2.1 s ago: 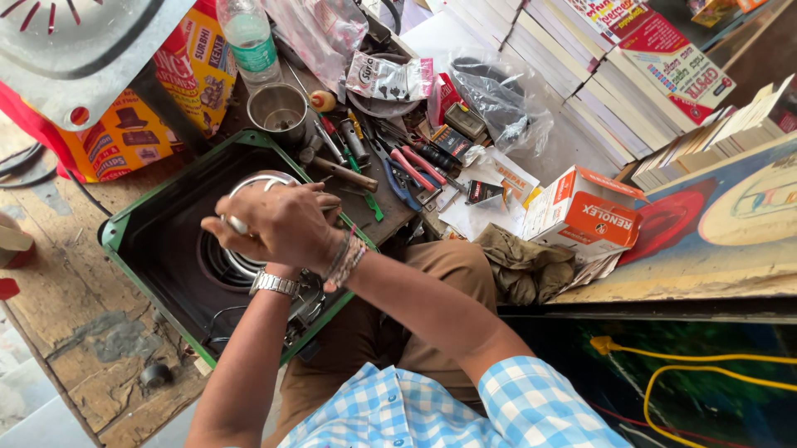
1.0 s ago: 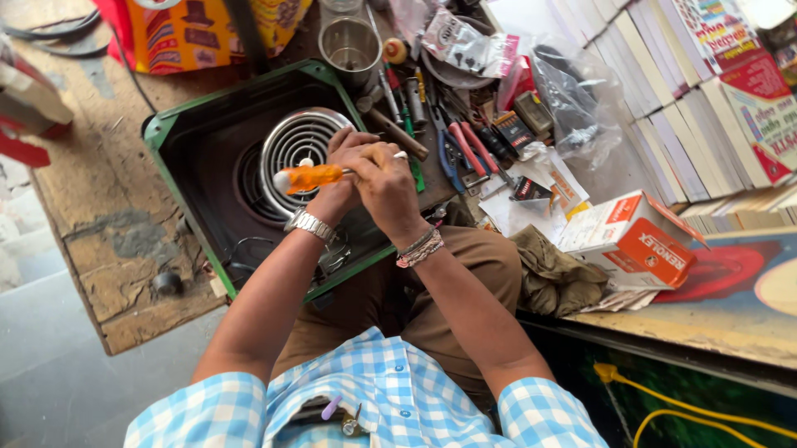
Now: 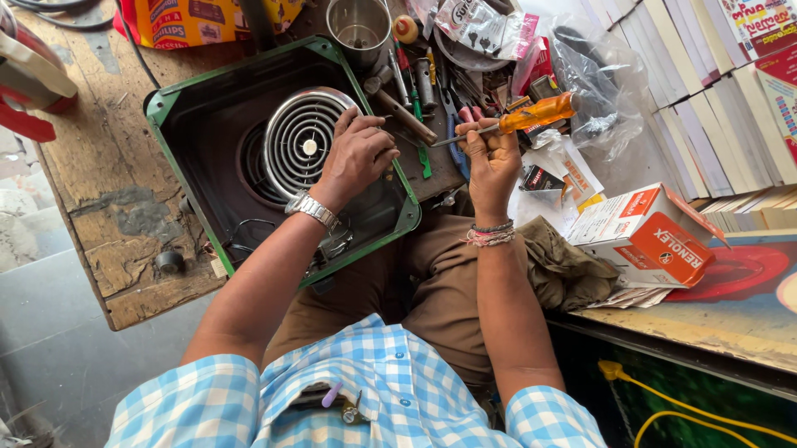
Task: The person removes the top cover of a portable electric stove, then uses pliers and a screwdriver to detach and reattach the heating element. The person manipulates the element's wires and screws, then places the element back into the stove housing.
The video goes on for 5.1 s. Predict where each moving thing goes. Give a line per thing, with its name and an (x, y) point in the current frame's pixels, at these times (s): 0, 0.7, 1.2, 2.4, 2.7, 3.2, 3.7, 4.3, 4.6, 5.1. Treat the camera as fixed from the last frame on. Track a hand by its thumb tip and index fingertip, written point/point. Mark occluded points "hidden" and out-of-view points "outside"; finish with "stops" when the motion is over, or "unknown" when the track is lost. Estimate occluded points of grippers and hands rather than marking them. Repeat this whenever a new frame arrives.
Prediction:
orange-handled screwdriver: (508, 123) (502, 126) (538, 127) (402, 121) (394, 124) (360, 155) (370, 150) (379, 129) (359, 124) (354, 124)
left hand: (395, 154)/(392, 148) (394, 151)/(391, 148) (443, 147)/(435, 158) (395, 172)/(400, 162) (396, 174)/(400, 164) (389, 175)/(392, 148) (389, 175)/(390, 149) (392, 173)/(391, 145) (391, 173)/(392, 151) (391, 162)/(384, 139)
right hand: (472, 133)/(480, 124) (468, 136)/(476, 126) (502, 131)/(512, 122) (393, 141)/(394, 129) (390, 146)/(388, 130) (359, 162)/(360, 140) (348, 146)/(369, 125) (339, 113)/(343, 106) (327, 124)/(332, 130) (323, 108)/(325, 92)

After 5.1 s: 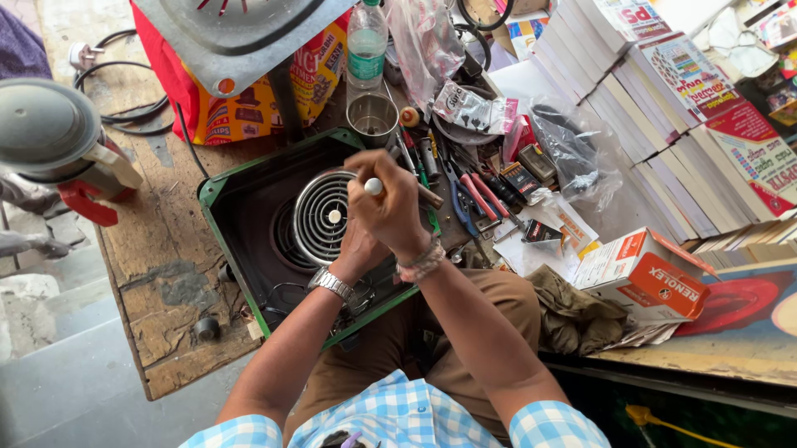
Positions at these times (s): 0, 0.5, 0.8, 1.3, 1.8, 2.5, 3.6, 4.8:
orange-handled screwdriver: (375, 194) (386, 193) (390, 179) (366, 190) (408, 210) (500, 179) (513, 193) (506, 196)
left hand: (403, 226)/(396, 206) (416, 228)/(414, 199) (417, 230)/(418, 215) (411, 228)/(405, 193) (410, 234)/(412, 211) (405, 235)/(403, 231) (422, 229)/(420, 219) (420, 227)/(414, 221)
right hand: (349, 183)/(350, 170) (358, 179)/(365, 172) (363, 170)/(369, 163) (337, 182)/(344, 166) (395, 223)/(398, 211) (458, 186)/(459, 179) (473, 196)/(475, 189) (471, 200)/(474, 192)

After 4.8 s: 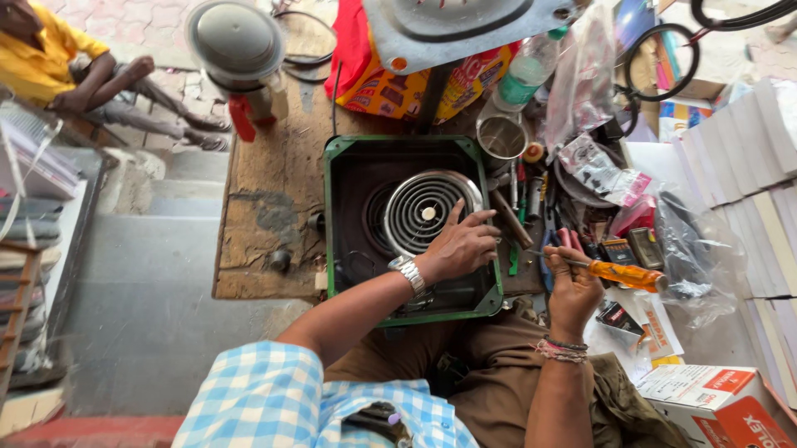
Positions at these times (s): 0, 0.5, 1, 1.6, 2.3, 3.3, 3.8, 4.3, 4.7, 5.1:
orange-handled screwdriver: (595, 268) (604, 272) (628, 288) (621, 288) (506, 235) (461, 232) (424, 229) (505, 233) (458, 242) (410, 238)
left hand: (493, 258)/(489, 251) (497, 247)/(497, 241) (518, 255)/(513, 248) (525, 250)/(520, 247) (465, 265)/(476, 253) (475, 266)/(488, 241) (457, 264)/(469, 253) (462, 273)/(476, 262) (467, 267)/(480, 244) (466, 254)/(480, 230)
right hand: (557, 255)/(563, 249) (564, 257)/(570, 253) (588, 266)/(593, 264) (582, 265)/(587, 260) (484, 247)/(490, 241) (473, 239)/(491, 206) (428, 245)/(435, 214) (482, 238)/(522, 198) (439, 249)/(462, 208) (385, 232)/(392, 233)

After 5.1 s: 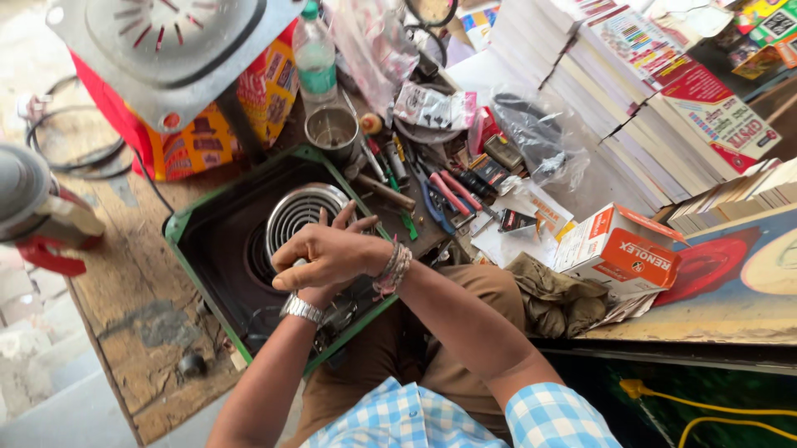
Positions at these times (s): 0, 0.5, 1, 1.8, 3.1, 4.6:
orange-handled screwdriver: (306, 264) (305, 232) (316, 234) (323, 225) (477, 197) (475, 195)
left hand: (375, 241)/(373, 214) (374, 239)/(361, 204) (376, 250)/(370, 218) (378, 245)/(368, 216) (379, 255)/(374, 251) (397, 220)/(400, 219)
right hand: (278, 275)/(289, 269) (280, 230)/(275, 212) (285, 227)/(284, 212) (287, 213)/(290, 200) (480, 208)/(486, 194) (403, 225)/(403, 219)

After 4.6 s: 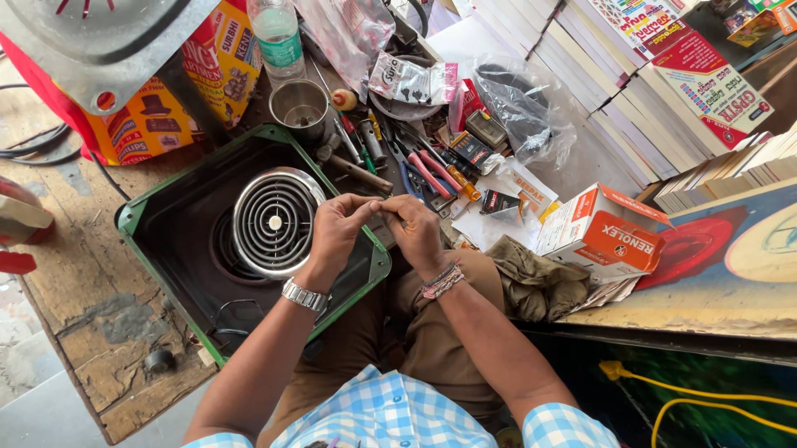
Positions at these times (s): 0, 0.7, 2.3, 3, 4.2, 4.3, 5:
orange-handled screwdriver: (456, 175) (456, 175) (456, 175) hidden (486, 192) (493, 197) (336, 241)
heating coil with shiny chrome ring: (276, 223) (276, 223) (284, 219) (310, 165) (403, 140) stops
left hand: (375, 203)/(379, 202) (334, 210)/(322, 189) (333, 261)/(304, 216) (284, 141)/(277, 120) (293, 233)/(290, 221) (275, 262)/(267, 251) (305, 261)/(307, 249)
right hand: (380, 209)/(380, 203) (410, 192)/(410, 187) (578, 438)/(558, 418) (438, 162)/(441, 150) (492, 205)/(503, 192) (501, 208)/(511, 193) (338, 245)/(327, 207)

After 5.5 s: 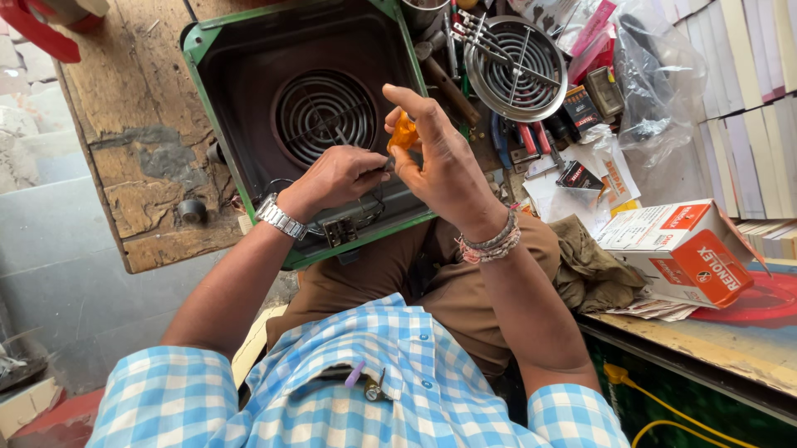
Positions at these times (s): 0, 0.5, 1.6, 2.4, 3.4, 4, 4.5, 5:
orange-handled screwdriver: (402, 134) (394, 133) (370, 122) (391, 99) (356, 89) (352, 94) (363, 77) (357, 91)
left hand: (387, 179)/(379, 174) (383, 178)/(373, 175) (367, 190)/(378, 180) (373, 190)/(377, 183) (358, 194)/(367, 180) (360, 192)/(368, 180) stops
right hand: (392, 148)/(389, 88) (389, 148)/(378, 85) (338, 127)/(356, 153) (373, 65)/(366, 77) (342, 61)/(341, 57) (334, 65)/(332, 77) (353, 56)/(342, 46) (339, 66)/(336, 49)

